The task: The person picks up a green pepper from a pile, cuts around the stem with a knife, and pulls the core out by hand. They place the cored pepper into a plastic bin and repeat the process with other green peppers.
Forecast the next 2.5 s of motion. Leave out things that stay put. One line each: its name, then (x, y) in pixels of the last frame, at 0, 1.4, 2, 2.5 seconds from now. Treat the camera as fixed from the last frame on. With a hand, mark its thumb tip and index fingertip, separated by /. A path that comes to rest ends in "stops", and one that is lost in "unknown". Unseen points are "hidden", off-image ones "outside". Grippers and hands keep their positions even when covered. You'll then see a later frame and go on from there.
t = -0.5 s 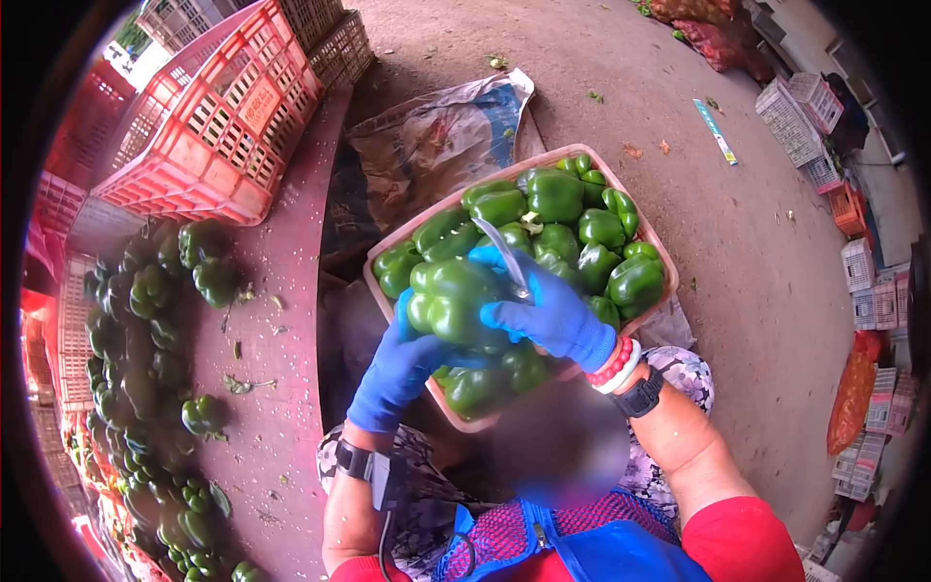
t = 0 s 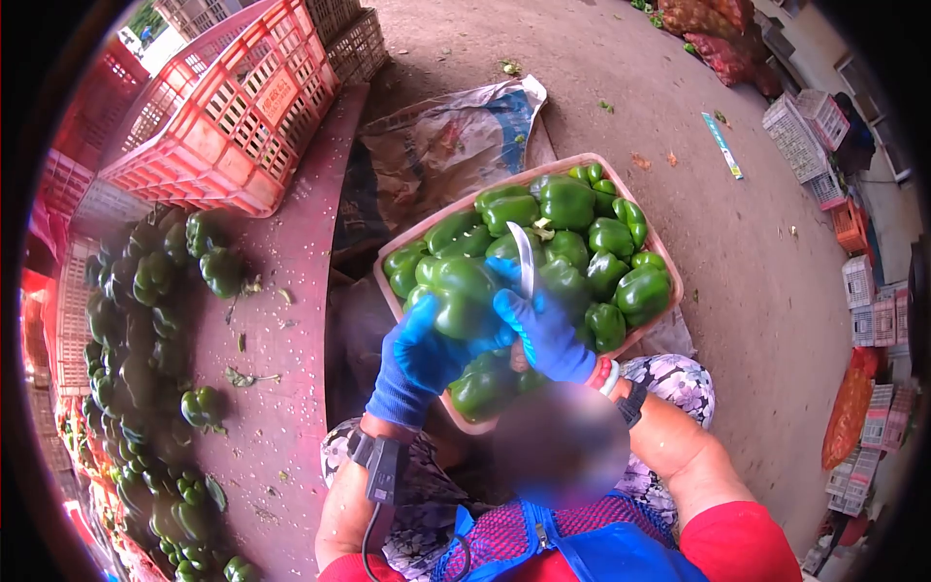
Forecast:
large green bell pepper: (463, 298) (467, 297) (409, 298) (492, 316)
small curved knife: (524, 262) hidden (533, 299) (547, 271)
left hand: (425, 296)/(471, 272) (481, 318)/(432, 293) (402, 322)/(388, 280) (474, 340)/(467, 294)
right hand: (500, 294)/(490, 264) (494, 335)/(513, 265) (502, 342)/(498, 271) (521, 343)/(509, 255)

